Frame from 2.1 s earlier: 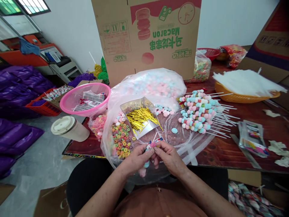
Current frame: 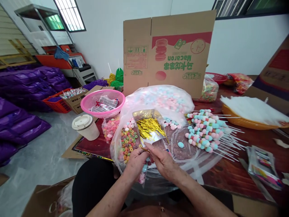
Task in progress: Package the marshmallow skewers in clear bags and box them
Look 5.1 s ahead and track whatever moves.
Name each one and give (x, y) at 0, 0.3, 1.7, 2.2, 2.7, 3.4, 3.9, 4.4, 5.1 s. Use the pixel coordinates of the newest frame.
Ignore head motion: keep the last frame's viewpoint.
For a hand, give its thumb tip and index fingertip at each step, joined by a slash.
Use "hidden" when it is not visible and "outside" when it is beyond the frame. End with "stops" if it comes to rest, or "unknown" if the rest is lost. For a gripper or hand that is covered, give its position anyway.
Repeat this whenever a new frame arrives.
bagged marshmallow skewer: (144, 168) (151, 176) (167, 139) outside outside hidden hidden hidden hidden
clear printed bag: hidden hidden hidden hidden hidden (157, 158) (158, 156) (162, 154) (172, 144)
gold twist tie: (145, 149) (153, 156) hidden hidden hidden hidden hidden hidden hidden
left hand: (150, 152)/(152, 155) (157, 159)/(159, 159) (163, 152)/(164, 155) (194, 178)/(191, 171) unknown
right hand: (152, 154)/(142, 144) (158, 159)/(156, 140) (159, 156)/(162, 167) outside/(263, 215) outside (165, 147)/(166, 143) (168, 151)/(173, 138) (190, 149)/(187, 145) (177, 143)/(177, 150)

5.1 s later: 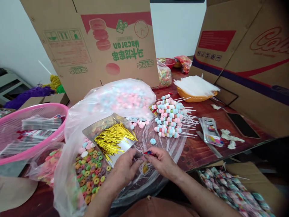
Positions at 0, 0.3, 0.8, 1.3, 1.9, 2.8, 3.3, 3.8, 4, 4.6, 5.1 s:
clear printed bag: (140, 158) (142, 158) (138, 152) (132, 166) (144, 171) (131, 196) (127, 190) (114, 205) (111, 209) (97, 192) (104, 188)
pastel marshmallow skewer: hidden hidden (166, 130) (161, 153) (149, 169) (131, 198) (127, 190) (114, 206) (110, 210) (97, 192) (104, 189)
left hand: (142, 162)/(141, 162) (147, 161)/(144, 163) (134, 156)/(139, 156) (129, 162)/(134, 158) (157, 182)/(150, 174) (141, 174)/(144, 179) unknown
right hand: (144, 157)/(147, 162) (151, 153)/(155, 162) (178, 134)/(176, 136) (188, 150)/(178, 149) (165, 163)/(161, 166) (144, 164)/(147, 168) (131, 169)/(133, 177) (131, 183)/(121, 181) (133, 187)/(132, 189) (116, 141)/(118, 139) (126, 140)/(123, 141)

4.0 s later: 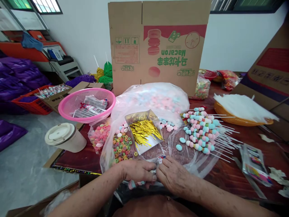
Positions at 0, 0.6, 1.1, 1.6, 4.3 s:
clear printed bag: (142, 181) (133, 164) (138, 163) (140, 170) hidden
pastel marshmallow skewer: (141, 182) (133, 164) (138, 164) (140, 171) hidden
gold twist tie: hidden hidden (155, 128) (142, 150) hidden
left hand: (159, 180)/(156, 185) (136, 150)/(139, 151) (142, 147)/(143, 150) (146, 154)/(148, 155) (157, 159)/(158, 158)
right hand: (162, 174)/(159, 175) (147, 132)/(148, 131) (158, 134)/(155, 134) (147, 154)/(140, 142) unknown

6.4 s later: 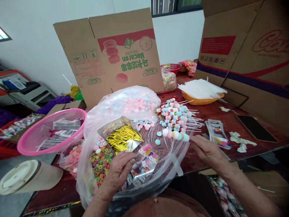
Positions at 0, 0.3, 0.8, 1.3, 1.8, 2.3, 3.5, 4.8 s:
clear printed bag: (140, 158) (140, 162) (140, 167) (147, 170) (151, 170) (143, 178) (129, 194) hidden
pastel marshmallow skewer: (175, 135) (166, 151) (167, 158) (163, 167) (154, 169) (142, 180) (125, 198) hidden
left hand: (133, 162)/(139, 159) (134, 161)/(139, 158) (139, 159)/(143, 157) (159, 180)/(155, 167) (168, 184)/(167, 163) (149, 172)/(153, 171) (144, 183)/(140, 194) unknown
right hand: (190, 143)/(182, 141) (194, 150)/(182, 148) (192, 154)/(181, 154) (185, 163)/(179, 168) (169, 164)/(166, 165) (162, 158)/(161, 161) (145, 176)/(139, 175) (129, 141)/(130, 137)

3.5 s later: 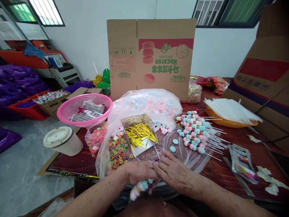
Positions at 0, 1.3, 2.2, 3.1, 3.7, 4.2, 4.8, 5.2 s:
clear printed bag: (144, 183) hidden (143, 181) (152, 156) (154, 157) (212, 167) hidden hidden
pastel marshmallow skewer: (144, 184) hidden (143, 181) (153, 155) (154, 157) (212, 167) hidden hidden
clear printed bag: hidden hidden hidden hidden hidden (165, 163) (168, 159) (164, 156)
gold twist tie: hidden (148, 127) (148, 161) hidden hidden hidden hidden hidden
right hand: (161, 173)/(154, 170) (148, 136)/(148, 133) (148, 163)/(152, 165) (156, 165)/(155, 170) (156, 160)/(158, 171) (209, 177)/(204, 173) (220, 181)/(217, 174) (174, 153)/(174, 158)

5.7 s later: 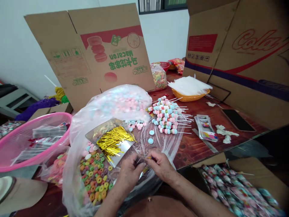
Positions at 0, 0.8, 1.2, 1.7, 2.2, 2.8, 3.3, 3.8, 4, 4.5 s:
clear printed bag: (141, 160) (135, 160) (132, 163) (128, 163) (127, 162) (125, 161) (126, 163) (130, 167) (130, 167) (136, 173)
pastel marshmallow skewer: (168, 131) (167, 131) (166, 133) (156, 129) (151, 128) (146, 129) (154, 137) (153, 144) (150, 149) (151, 164)
blue marshmallow: (152, 132) (152, 132) (152, 132) (152, 132) (152, 132) (151, 133) (147, 142) (144, 146) (142, 151) hidden
left hand: (145, 163)/(145, 162) (132, 161)/(136, 163) (128, 164)/(133, 166) (125, 165)/(131, 166) (123, 164)/(129, 167) (120, 164)/(126, 163) (122, 166)/(128, 161) (125, 169)/(132, 163) (124, 167)/(130, 161) (133, 170)/(138, 161)
right hand: (145, 159)/(150, 165) (178, 133)/(175, 134) (181, 134)/(179, 136) (166, 125)/(166, 126) (156, 125)/(158, 126) (149, 124)/(150, 126) (171, 131)/(169, 134) (172, 138)/(168, 140) (174, 141)/(168, 143) (174, 152)/(168, 156)

